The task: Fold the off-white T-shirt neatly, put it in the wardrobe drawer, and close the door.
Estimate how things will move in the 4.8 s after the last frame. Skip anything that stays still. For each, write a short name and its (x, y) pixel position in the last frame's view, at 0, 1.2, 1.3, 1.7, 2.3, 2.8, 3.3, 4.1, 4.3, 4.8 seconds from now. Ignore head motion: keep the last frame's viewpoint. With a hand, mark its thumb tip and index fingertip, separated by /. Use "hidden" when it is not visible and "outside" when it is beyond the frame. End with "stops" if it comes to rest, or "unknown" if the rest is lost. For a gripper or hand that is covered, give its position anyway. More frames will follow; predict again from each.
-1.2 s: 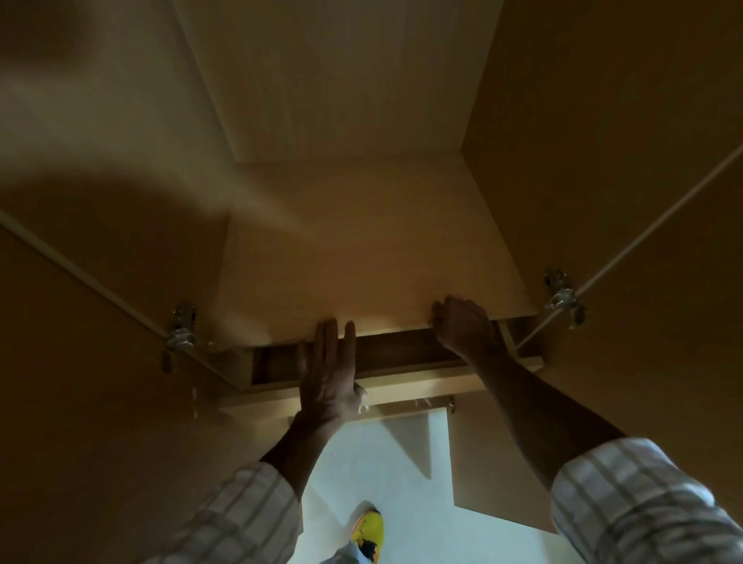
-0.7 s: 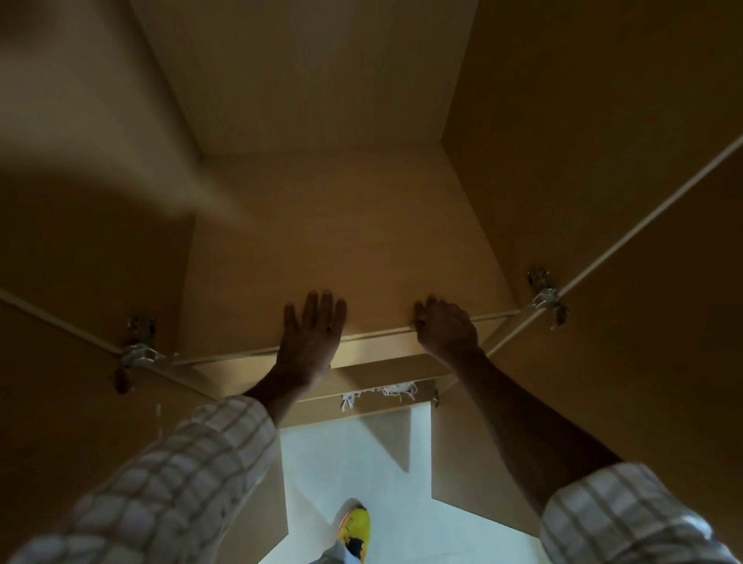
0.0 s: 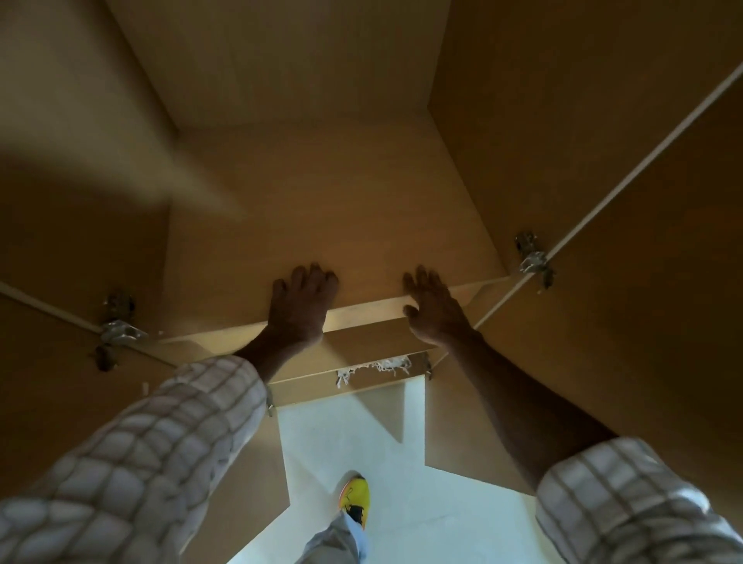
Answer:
wooden wardrobe door with lock: (639, 314) outside outside (698, 121) outside (697, 4) (559, 243) stops
wooden wardrobe door without lock: (52, 401) (52, 401) (52, 401) (52, 401) (52, 401) (52, 401) outside outside (104, 184) (128, 106)
left hand: (308, 325)/(323, 284) outside outside (523, 336)/(513, 319) (402, 167)/(409, 155) (373, 186)/(366, 157) outside outside outside (292, 414)/(274, 440)
right hand: (407, 304)/(407, 271) (694, 559)/outside (639, 558)/(716, 496) (469, 393)/(469, 380) (394, 274)/(389, 266) (378, 306)/(398, 270) outside outside outside (333, 428)/(340, 409)

